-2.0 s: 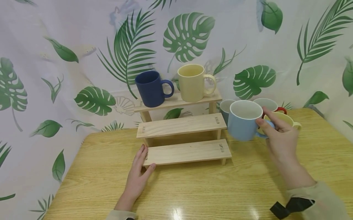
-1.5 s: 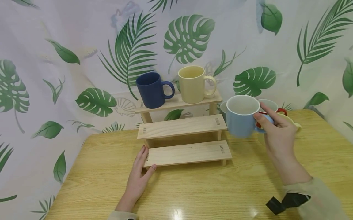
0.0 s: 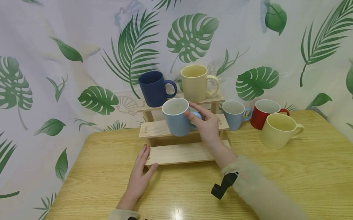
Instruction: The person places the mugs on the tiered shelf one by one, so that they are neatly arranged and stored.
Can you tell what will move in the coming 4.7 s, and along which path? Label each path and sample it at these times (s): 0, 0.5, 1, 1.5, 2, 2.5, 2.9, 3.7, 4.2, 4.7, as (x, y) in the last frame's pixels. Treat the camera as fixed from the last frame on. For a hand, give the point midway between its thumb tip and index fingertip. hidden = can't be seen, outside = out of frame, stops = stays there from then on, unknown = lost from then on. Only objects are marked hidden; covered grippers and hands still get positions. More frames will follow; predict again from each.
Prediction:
light blue mug: (177, 117) (163, 118) (157, 119) stops
pale yellow mug: (278, 131) (278, 131) (278, 131) (278, 131) (278, 131) (278, 131) (278, 131) (278, 131) (278, 131) (285, 131)
right hand: (192, 108) (178, 109) (172, 109) (174, 108) (174, 109) (186, 119) (209, 124) (260, 119) (283, 119) (287, 123)

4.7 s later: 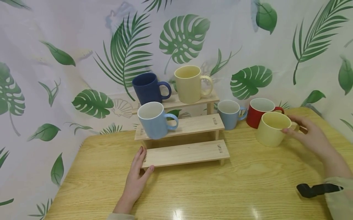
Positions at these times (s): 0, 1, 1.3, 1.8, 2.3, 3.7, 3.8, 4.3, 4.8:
pale yellow mug: (272, 129) (275, 129) (275, 129) (272, 129) (265, 121) (219, 115) (215, 116) (200, 116) (194, 115)
right hand: (282, 121) (283, 121) (284, 122) (283, 119) (279, 112) (233, 105) (229, 105) (214, 105) (207, 104)

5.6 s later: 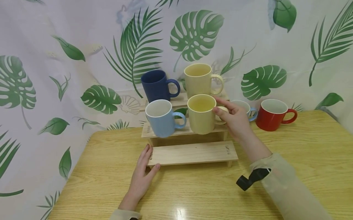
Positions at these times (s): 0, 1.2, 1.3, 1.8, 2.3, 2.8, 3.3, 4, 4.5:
light blue mug: (242, 107) (242, 107) (242, 107) (240, 116) (239, 115) (240, 118) (240, 120) (240, 123) (254, 131)
right hand: (216, 103) (245, 108) (246, 108) (247, 110) (246, 110) (245, 114) (246, 112) (249, 112) (263, 119)

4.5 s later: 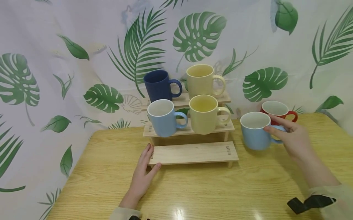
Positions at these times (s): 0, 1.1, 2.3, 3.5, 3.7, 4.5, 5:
light blue mug: (256, 130) (239, 146) (189, 148) (169, 150) stops
right hand: (264, 120) (250, 134) (204, 138) (184, 139) stops

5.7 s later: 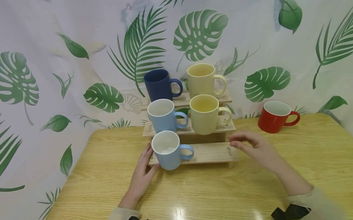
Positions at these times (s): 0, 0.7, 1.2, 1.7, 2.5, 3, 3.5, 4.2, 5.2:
red mug: (274, 117) (274, 117) (271, 118) (268, 120) (258, 130) (254, 134) (255, 130) (243, 141) (211, 148)
right hand: (231, 138) (274, 109) (272, 115) (271, 114) (264, 120) (262, 125) (265, 120) (253, 128) (223, 136)

